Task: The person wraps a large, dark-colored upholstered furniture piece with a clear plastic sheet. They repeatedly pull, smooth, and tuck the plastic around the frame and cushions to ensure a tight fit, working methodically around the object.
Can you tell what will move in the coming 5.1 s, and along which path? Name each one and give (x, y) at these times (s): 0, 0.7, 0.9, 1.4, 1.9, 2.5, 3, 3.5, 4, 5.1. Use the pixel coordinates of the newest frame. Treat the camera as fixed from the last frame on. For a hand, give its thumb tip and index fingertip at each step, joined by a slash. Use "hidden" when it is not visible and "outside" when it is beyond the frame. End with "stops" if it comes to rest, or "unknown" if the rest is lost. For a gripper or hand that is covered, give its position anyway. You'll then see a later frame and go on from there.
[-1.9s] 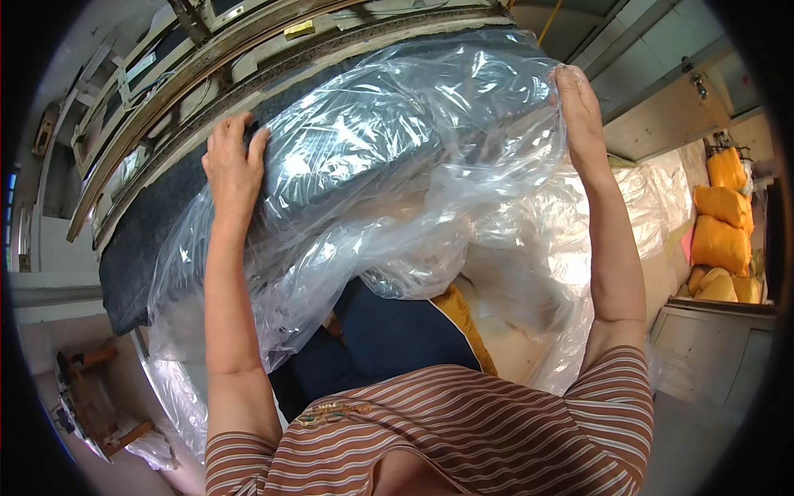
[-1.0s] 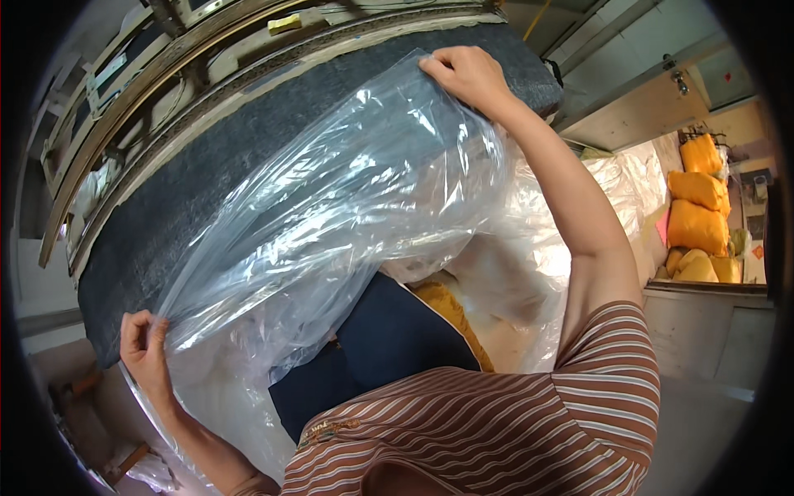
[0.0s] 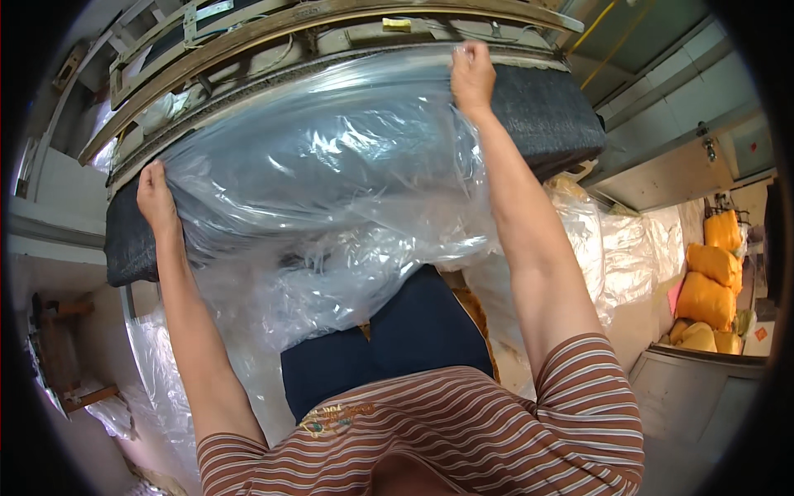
clear plastic bag: (329, 205) (328, 186) (332, 182) (331, 200) (355, 291) (336, 311) (309, 348) (429, 193) (408, 215) (265, 254)
long sealer press bar: (310, 15) (314, 42) (315, 44) (338, 13) stops
left hand: (155, 163)/(162, 162) (171, 125)/(164, 145) (163, 126)/(161, 138) (116, 222)/(118, 223) (396, 192)/(397, 175) (361, 296)/(368, 282) unknown
right hand: (456, 44)/(462, 41) (470, 43)/(487, 44) (489, 36)/(496, 45) (463, 80)/(461, 92) (453, 218)/(424, 225) (394, 325)/(371, 297) (554, 167)/(546, 162) (622, 92)/(636, 85) (566, 89)/(574, 83) (422, 200)/(407, 189)

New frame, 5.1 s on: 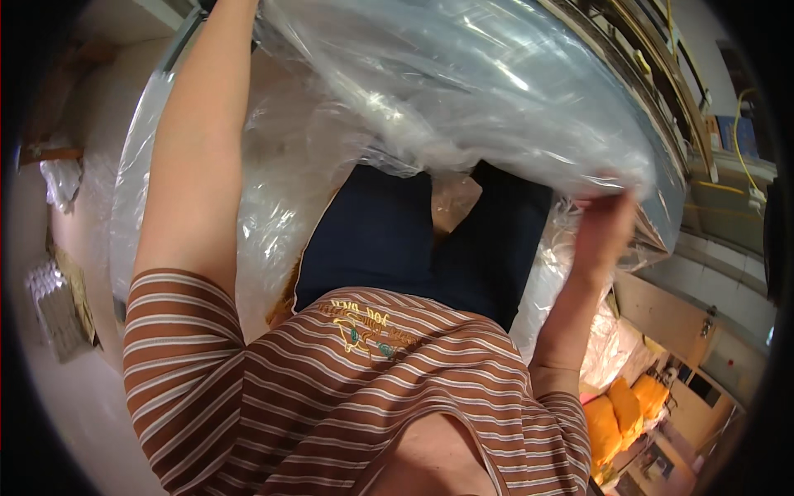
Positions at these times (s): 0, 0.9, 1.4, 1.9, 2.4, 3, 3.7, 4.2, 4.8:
clear plastic bag: (447, 99) (518, 145) (526, 166) (598, 204) (542, 164) (514, 155) (518, 173) (517, 127) (499, 105)
left hand: outside outside outside outside outside outside (87, 93)/(93, 84) outside outside
right hand: (608, 186)/(599, 168) (650, 329)/(657, 299) (645, 311)/(641, 291) (748, 299)/(755, 302) (668, 212)/(679, 216) (671, 170)/(670, 173) (659, 145)/(661, 146) (686, 174)/(687, 174) (686, 174)/(686, 181)

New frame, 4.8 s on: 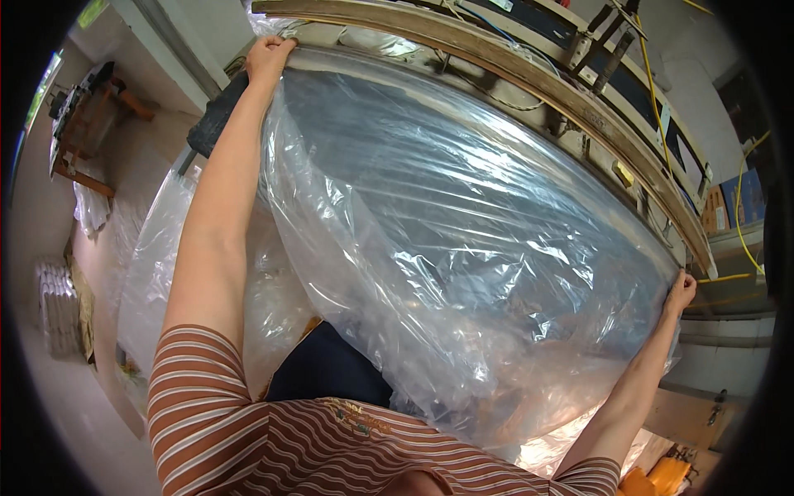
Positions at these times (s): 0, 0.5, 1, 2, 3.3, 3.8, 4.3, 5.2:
clear plastic bag: (453, 254) (443, 249) (481, 291) (545, 333) (459, 330) (448, 259) (454, 256) (437, 297)
long sealer press bar: (564, 97) (524, 109) (558, 89) (558, 89) (558, 89) (558, 89) (535, 120) (560, 83)
left hand: (292, 41)/(286, 47) (255, 35)/(265, 44) (167, 69)/(160, 67) (407, 160)/(407, 156) (200, 213)/(206, 204) (302, 53)/(301, 54) (307, 44)/(301, 52) (313, 235)/(328, 226)
right hand: (683, 269)/(683, 276) (692, 275)/(688, 271) (617, 358)/(629, 351) (679, 308)/(679, 309) (652, 236)/(648, 237) (651, 232)/(650, 235) (658, 237)/(664, 249) (648, 313)/(652, 310)

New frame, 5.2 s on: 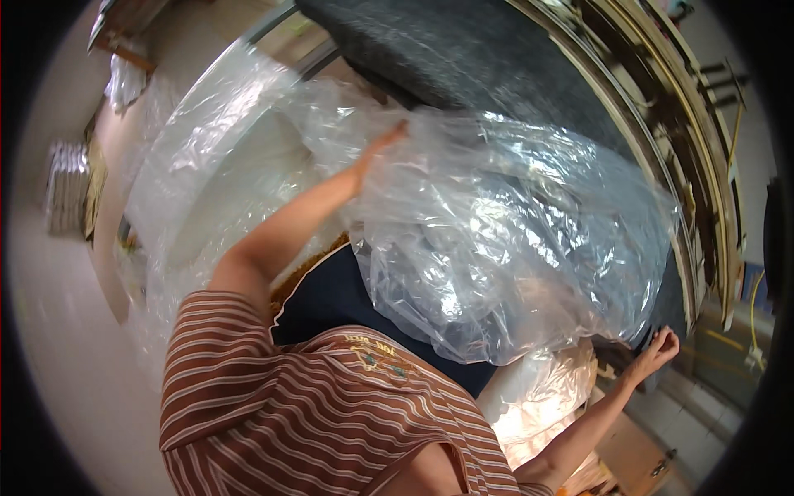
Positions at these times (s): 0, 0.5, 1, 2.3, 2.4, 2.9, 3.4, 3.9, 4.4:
clear plastic bag: (502, 236) (488, 230) (389, 205) hidden hidden hidden hidden hidden hidden
left hand: (399, 131)/(413, 129) (415, 126)/(426, 130) (343, 213)/(371, 209) (276, 186)/(272, 166) (280, 243)/(281, 226) (260, 217)/(261, 206) (390, 5)/outside outside outside
right hand: (667, 332)/(670, 331) (604, 333)/(633, 322) (450, 226)/(451, 192) (662, 304)/(669, 295) (668, 307)/(672, 298) (688, 202)/(689, 208) (686, 201)/(687, 197) (690, 271)/(694, 266) (700, 310)/(707, 306)

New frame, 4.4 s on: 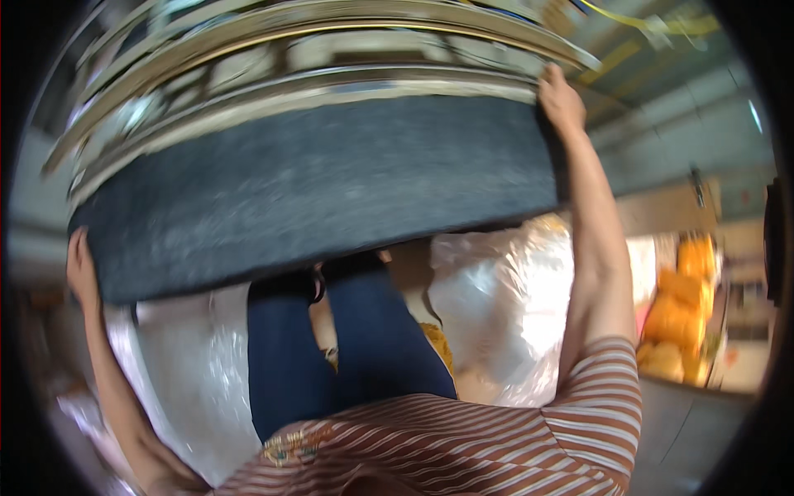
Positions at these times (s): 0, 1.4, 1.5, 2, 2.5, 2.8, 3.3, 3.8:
small yellow block: hidden hidden hidden hidden (419, 60) (395, 39) (384, 39) (384, 39)
clear plastic sheet: hidden hidden hidden hidden hidden hidden (538, 300) (521, 287)
left hand: (84, 235)/(83, 227) (80, 239)/(81, 234) (78, 243)/(80, 238) (82, 238)/(82, 235) (82, 243)/(81, 237) (86, 223)/(87, 219) (88, 227)/(81, 224) (119, 220)/(107, 210)
right hand: (544, 79)/(547, 67) (170, 116)/(168, 105) (247, 84)/(248, 73) (549, 83)/(551, 74) (431, 66)/(425, 54) (404, 36)/(413, 31) (504, 270)/(506, 272) (514, 266)/(513, 273)

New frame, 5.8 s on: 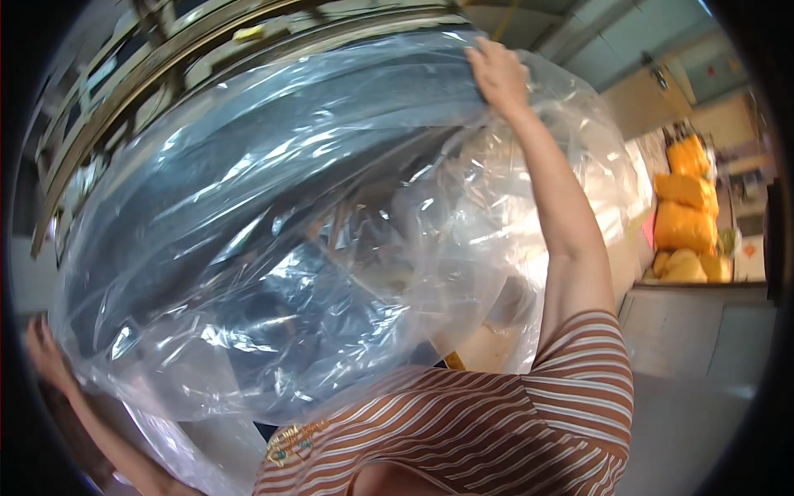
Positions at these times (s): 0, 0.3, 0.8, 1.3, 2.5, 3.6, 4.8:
clear plastic sheet: (335, 229) (234, 270) (228, 268) (199, 291) (126, 427) hidden hidden
clear plastic sheet: hidden hidden hidden hidden (182, 478) (357, 229) (173, 365)
left hand: (56, 311)/(46, 308) (108, 302)/(87, 294) (89, 294)/(82, 310) (77, 348)/(73, 346) (227, 492)/(223, 486) (106, 317)/(101, 290) unknown
right hand: (471, 55)/(481, 44) (540, 59)/(541, 53) (498, 57)/(499, 53) (421, 36)/(420, 20) (160, 436)/(159, 430) (715, 270)/(713, 253) (490, 78)/(491, 88)

